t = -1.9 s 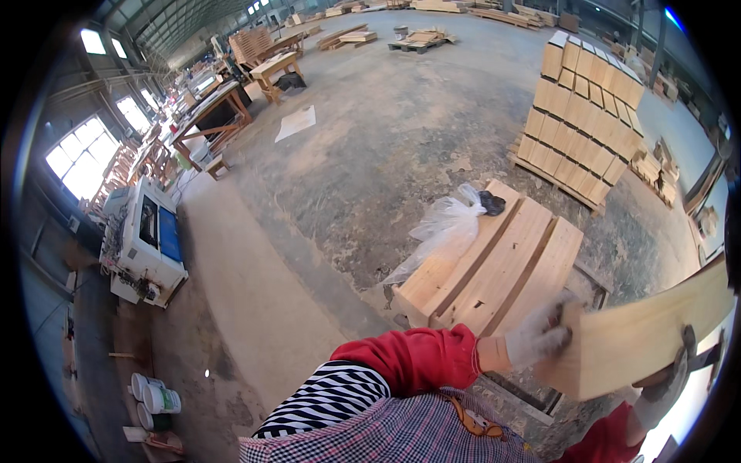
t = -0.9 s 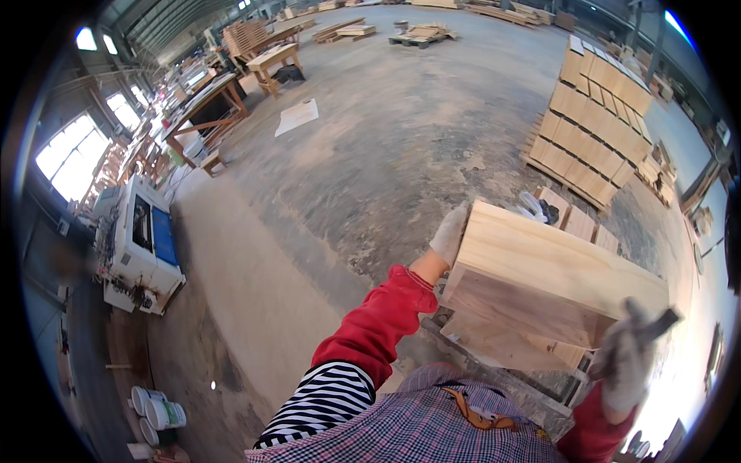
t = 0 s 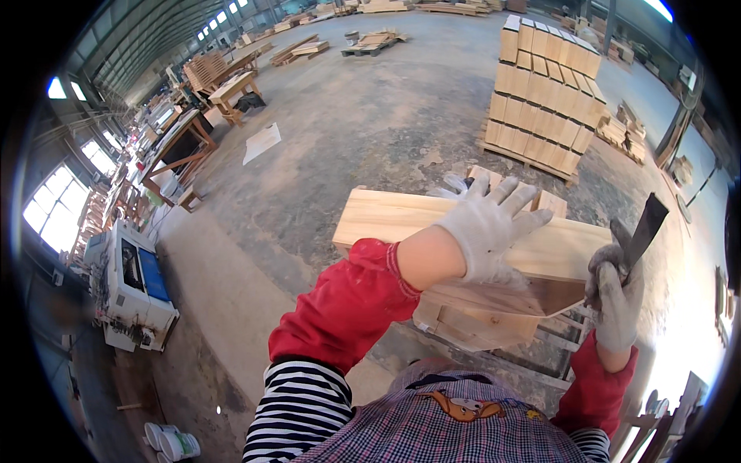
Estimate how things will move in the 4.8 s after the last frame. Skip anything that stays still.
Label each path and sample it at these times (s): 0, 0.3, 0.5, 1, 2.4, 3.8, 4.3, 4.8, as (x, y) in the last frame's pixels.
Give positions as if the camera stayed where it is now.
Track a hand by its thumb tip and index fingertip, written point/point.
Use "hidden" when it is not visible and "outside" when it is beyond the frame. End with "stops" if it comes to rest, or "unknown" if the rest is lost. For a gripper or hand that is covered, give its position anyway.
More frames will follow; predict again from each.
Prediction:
light wooden box frame: (475, 260) (486, 252) (494, 242) (526, 239) (527, 239) (526, 240) (526, 250) (525, 252)
metal putty knife: (634, 245) (654, 296) (650, 309) (610, 274) (611, 273) (616, 260) (562, 327) (554, 325)
left hand: (520, 271)/(543, 210) (519, 269)/(537, 210) (521, 245)/(537, 192) (518, 229)/(531, 184) (515, 231)/(532, 186) (519, 225)/(530, 183) (518, 212)/(525, 181) (516, 204)/(522, 173)
right hand: (610, 265)/(615, 226) (651, 312)/(651, 282) (638, 321)/(651, 288) (606, 301)/(617, 272) (607, 300)/(616, 270) (616, 288)/(620, 261) (557, 346)/(565, 324) (548, 342)/(558, 322)

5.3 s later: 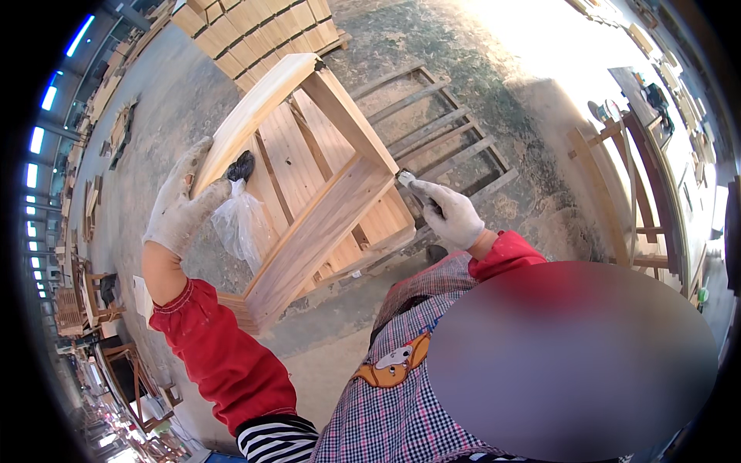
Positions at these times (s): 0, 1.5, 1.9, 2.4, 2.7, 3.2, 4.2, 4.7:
light wooden box frame: (292, 191) (268, 209) (258, 234) (230, 305) (226, 304) (213, 295) (215, 280) (211, 280)
metal putty knife: (417, 189) (420, 183) (453, 177) (366, 293) (238, 370) (186, 343) (181, 340) (172, 344)
left hand: (226, 185)/(212, 144) (234, 189)/(212, 146) (225, 263)/(203, 191) (228, 328)/(202, 267) (217, 312)/(196, 254) (186, 296)/(183, 227) (185, 285)/(190, 216) (186, 280)/(184, 221)
right hand: (430, 205)/(417, 184) (434, 195)/(422, 175) (463, 197)/(453, 173) (368, 313)/(366, 281) (258, 381)/(228, 365) (212, 364)/(185, 345) (207, 361)/(181, 341) (199, 366)/(174, 345)

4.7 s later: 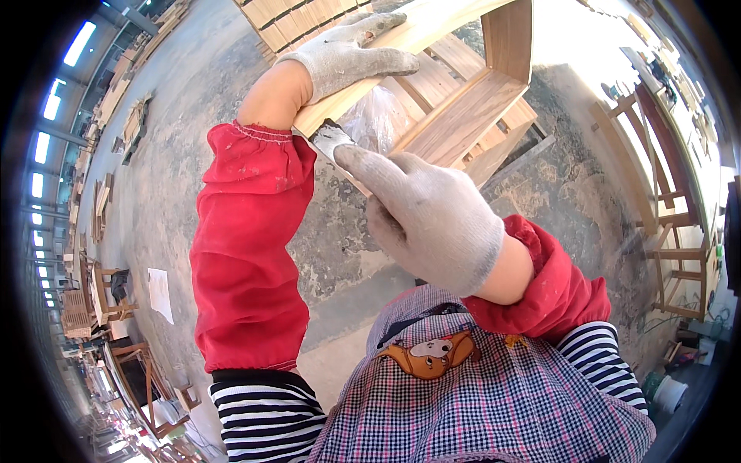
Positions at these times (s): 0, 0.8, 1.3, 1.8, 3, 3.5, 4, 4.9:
light wooden box frame: (419, 87) (415, 126) (421, 127) (423, 127) (437, 116) (509, 116) (498, 123) (568, 86)
metal putty knife: (344, 156) (410, 237) (406, 237) (409, 238) (499, 217) (534, 246) (546, 241) (621, 188)
left hand: (409, 62)/(396, 27) (416, 59)/(409, 32) (424, 58)/(414, 30) (430, 56)/(415, 29) (351, 183)/(332, 148) (524, 256)/(505, 224) (541, 246)/(540, 221) (594, 121)/(552, 79)
right hand: (385, 202)/(352, 153) (427, 261)/(416, 234) (423, 258)/(412, 236) (426, 257)/(413, 235) (502, 233)/(499, 209) (526, 238)/(521, 226) (545, 248)/(541, 229) (618, 218)/(618, 175)

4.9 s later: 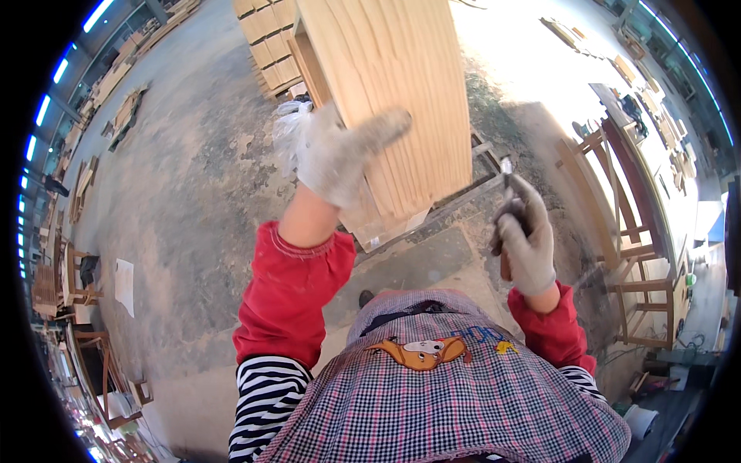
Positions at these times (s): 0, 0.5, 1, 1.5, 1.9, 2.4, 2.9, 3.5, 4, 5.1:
light wooden box frame: (394, 98) (389, 74) (387, 69) (386, 69) (385, 68) (380, 64) (380, 58) (374, 56) stops
metal putty knife: (508, 197) (399, 215) (393, 213) (414, 212) (406, 209) (427, 203) (423, 191) (440, 185) (446, 187) (461, 164)
left hand: (403, 120)/(395, 96) (376, 62)/(374, 46) (379, 53)/(378, 43) (375, 53)/(375, 43) (375, 52)/(373, 43) (373, 53)/(368, 42) stops
right hand: (505, 226)/(506, 184) (427, 253)/(405, 201) (419, 253)/(403, 201) (439, 255)/(424, 208) (422, 255)/(414, 201) (446, 242)/(433, 191) (440, 235)/(432, 179) (456, 228)/(446, 177) (461, 221)/(451, 174) (510, 192)/(470, 158)

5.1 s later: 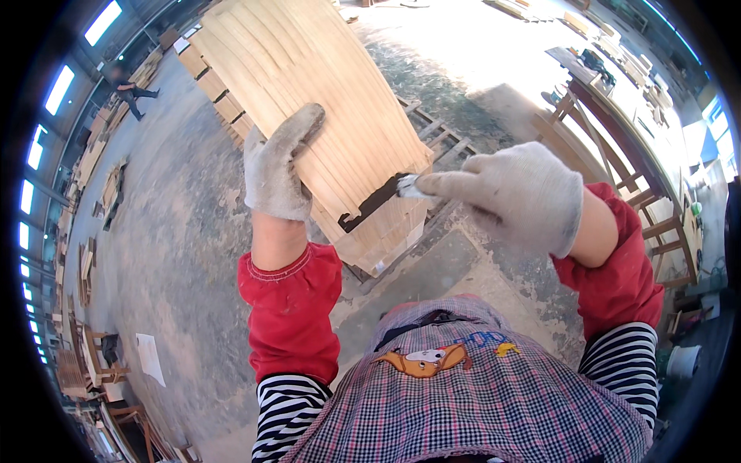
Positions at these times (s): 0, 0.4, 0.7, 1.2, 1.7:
metal putty knife: (426, 189) (453, 195) (426, 200) (440, 202) (445, 186)
left hand: (308, 112)/(305, 94) (303, 118)/(301, 98) (299, 121)/(300, 102) (296, 119)/(296, 105) (294, 117)/(291, 101)
right hand: (481, 202)/(433, 181) (485, 217)/(450, 182) (451, 239)/(429, 191) (465, 232)/(442, 191) (465, 216)/(447, 177)

